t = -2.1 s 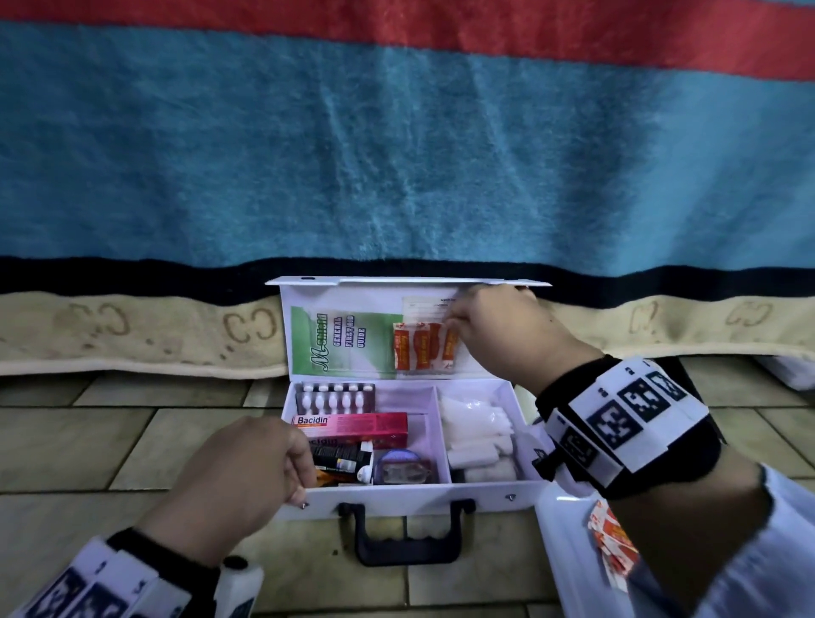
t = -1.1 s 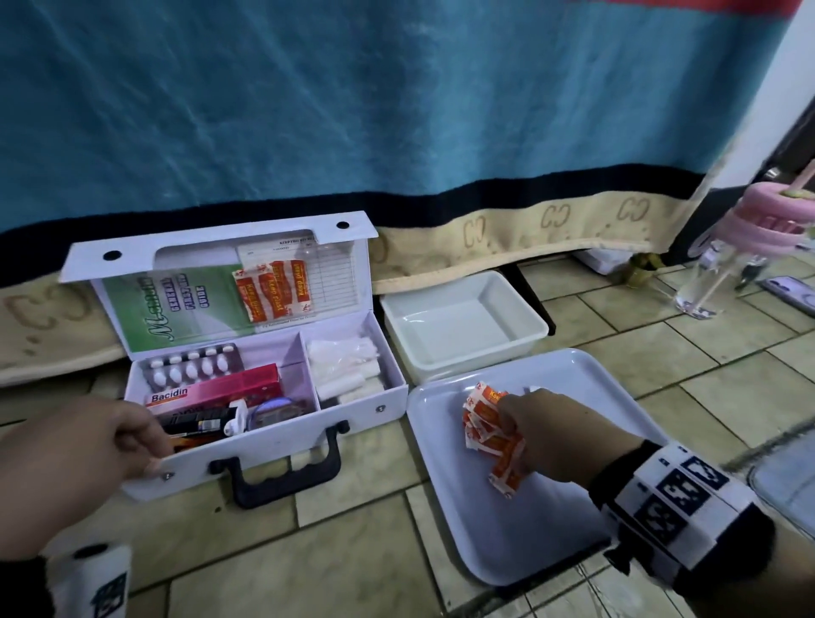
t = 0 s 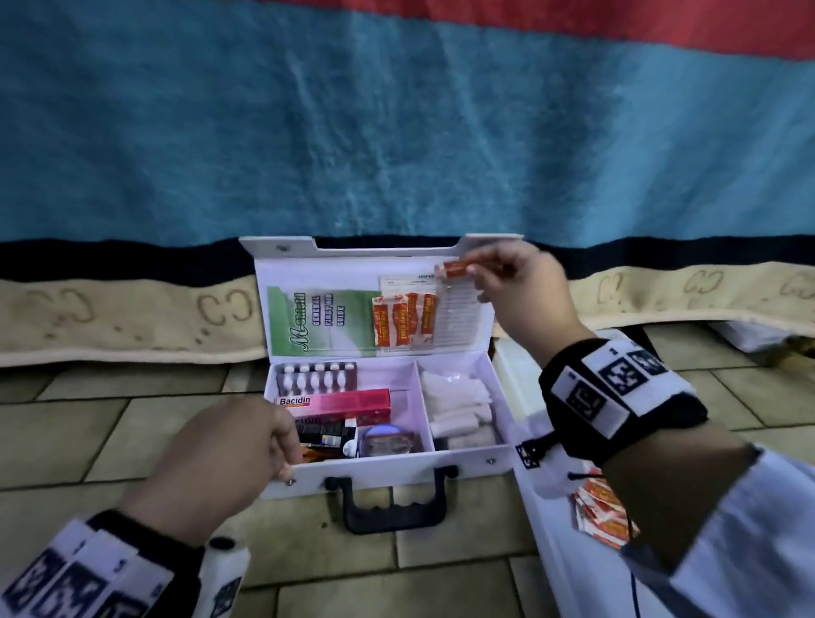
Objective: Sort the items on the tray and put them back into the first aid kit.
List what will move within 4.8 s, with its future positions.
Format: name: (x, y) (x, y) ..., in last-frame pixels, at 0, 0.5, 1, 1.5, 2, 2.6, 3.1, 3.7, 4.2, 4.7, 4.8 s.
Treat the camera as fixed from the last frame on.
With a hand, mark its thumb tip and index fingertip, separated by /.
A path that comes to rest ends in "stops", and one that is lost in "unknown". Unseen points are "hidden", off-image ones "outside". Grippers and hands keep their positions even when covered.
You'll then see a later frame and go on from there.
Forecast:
orange adhesive bandage strip: (458, 269) (454, 296) (448, 313) stops
orange adhesive bandage strip: hidden hidden hidden hidden hidden (617, 492) (625, 460) (489, 378) (452, 262) (471, 293) (472, 293)
left hand: (283, 465)/(291, 469) (287, 475)/(294, 470) (289, 477)/(291, 471) (287, 476)/(292, 469) (280, 492)/(308, 462) (248, 471)/(270, 468) (260, 479)/(266, 461) (282, 480)/(292, 473) (281, 467)/(293, 468) (289, 468)/(295, 464) (290, 467)/(296, 463)
right hand: (468, 269)/(457, 261) (464, 283)/(435, 287) (452, 285)/(427, 288) (455, 278)/(429, 267) (602, 356)/(593, 346) (627, 514)/(627, 507) (634, 469)/(635, 482) (501, 378)/(489, 380) (463, 250)/(451, 244) (483, 280)/(461, 283) (492, 274)/(456, 280)

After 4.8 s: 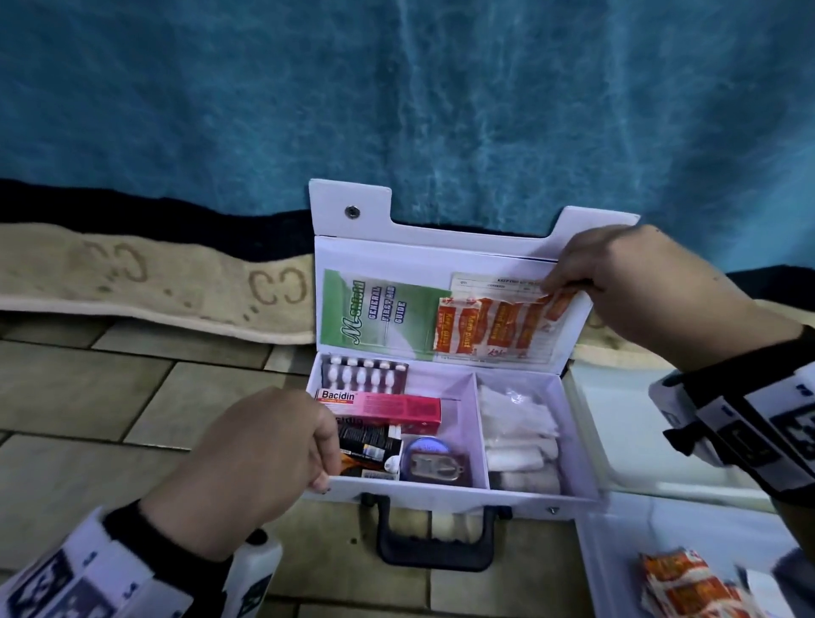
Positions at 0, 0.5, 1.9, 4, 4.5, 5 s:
orange adhesive bandage strip: (555, 306) (547, 318) (535, 335) (543, 325) stops
orange adhesive bandage strip: hidden hidden hidden (664, 579) (685, 586) (552, 389)
right hand: (588, 289)/(541, 289) (565, 289)/(526, 294) (522, 292)/(500, 289) (619, 558)/(598, 540) (693, 597)/(718, 599) (542, 384)/(540, 390)

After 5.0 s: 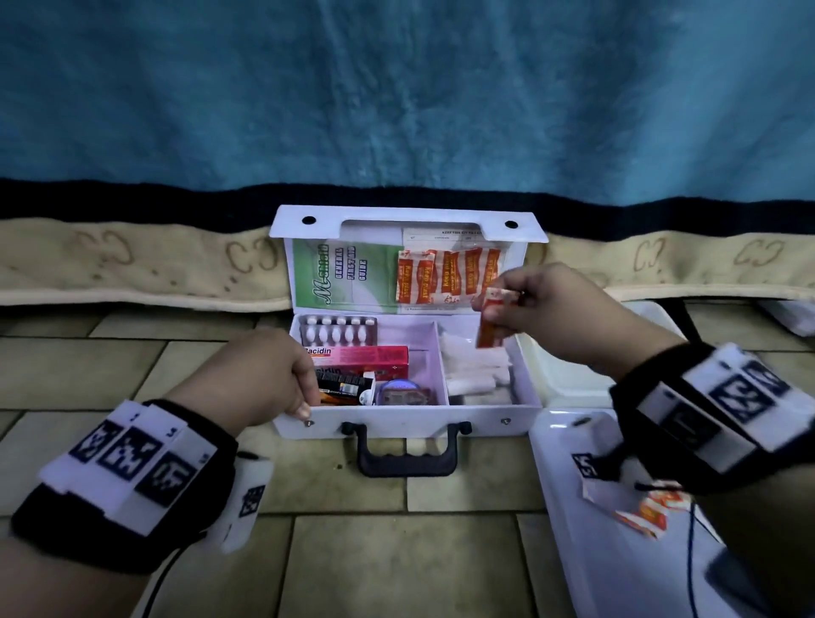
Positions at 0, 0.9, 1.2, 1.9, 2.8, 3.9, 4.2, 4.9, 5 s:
orange adhesive bandage strip: (494, 317) (421, 243) (414, 253) (415, 271) (415, 279) stops
orange adhesive bandage strip: hidden hidden hidden hidden hidden (618, 468) (646, 405) (371, 329) (334, 315)
left hand: (307, 421)/(315, 407) (306, 415)/(314, 407) (304, 411)/(314, 408) (302, 411)/(314, 408) (303, 421)/(312, 411) (301, 422)/(314, 410) (298, 424)/(310, 413) (307, 408)/(316, 406) (301, 402)/(313, 407)
right hand: (485, 313)/(481, 316) (424, 230)/(409, 230) (408, 233)/(418, 244) (409, 237)/(410, 252) (622, 458)/(611, 437) (612, 456)/(611, 459) (661, 405)/(677, 423) (350, 344)/(373, 364) (317, 336)/(336, 348)

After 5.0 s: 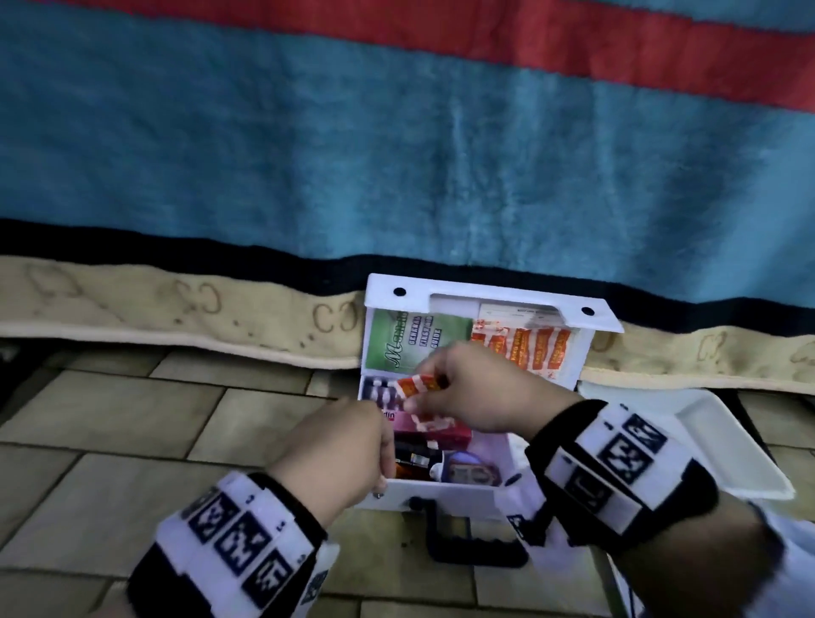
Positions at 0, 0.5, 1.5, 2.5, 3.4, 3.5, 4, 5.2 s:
orange adhesive bandage strip: (418, 385) (412, 289) (411, 322) (408, 338) stops
orange adhesive bandage strip: hidden hidden hidden hidden (706, 590) (706, 590) (689, 580) (466, 390)
left hand: (375, 471)/(390, 479) (372, 461)/(390, 475) (375, 473)/(387, 477) (378, 472)/(391, 478) (412, 490)/(413, 490) (413, 493)/(416, 492) (406, 495)/(421, 489) (415, 480)/(415, 477)
right hand: (403, 406)/(423, 420) (420, 282)/(403, 285) (404, 308)/(400, 289) (418, 311)/(402, 303) outside/(713, 586) outside/(698, 571) (715, 605)/(698, 572) (470, 395)/(463, 389)

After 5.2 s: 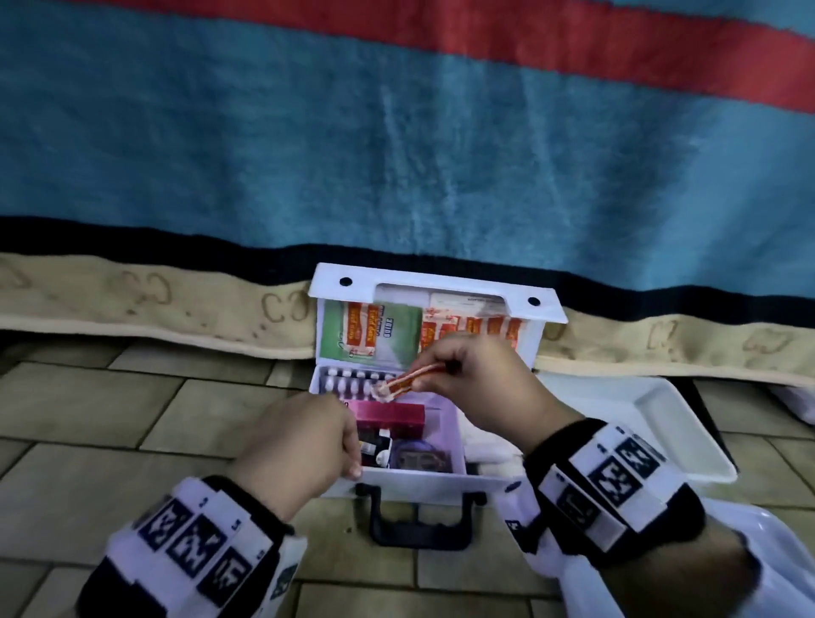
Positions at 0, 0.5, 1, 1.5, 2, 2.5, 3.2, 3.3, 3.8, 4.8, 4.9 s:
orange adhesive bandage strip: (410, 378) (407, 272) (401, 290) (399, 262) (401, 308) (392, 309) (395, 316) (395, 316) (396, 321) (394, 332) (399, 331)
right hand: (414, 383)/(407, 377) (412, 264)/(414, 271) (422, 282)/(410, 291) (413, 252)/(409, 257) (420, 294)/(404, 300) (407, 284)/(384, 290) (399, 313)/(389, 305) (393, 316)/(385, 307) (394, 317)/(383, 304) (397, 307)/(379, 299) (402, 305)/(387, 293)

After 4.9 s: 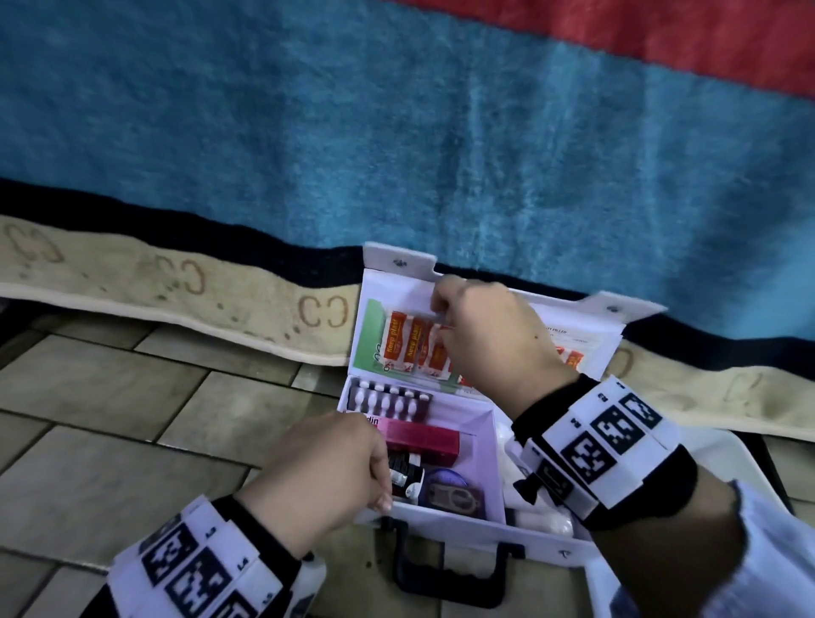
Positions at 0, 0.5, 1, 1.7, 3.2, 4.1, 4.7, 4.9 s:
orange adhesive bandage strip: hidden outside outside outside (546, 317) (509, 340) (511, 351) (521, 368)
left hand: (392, 493)/(397, 490) (393, 497)/(386, 499) (383, 515)/(402, 510) (378, 510)/(393, 508) (395, 503)/(410, 488) (395, 504)/(398, 496) (393, 502)/(389, 500) (395, 507)/(387, 503)
right hand: (449, 322)/(434, 307) (641, 388)/(641, 378) outside/(688, 613) outside (559, 317)/(555, 302) (519, 331)/(502, 331) (511, 336)/(505, 340) (579, 358)/(567, 338)

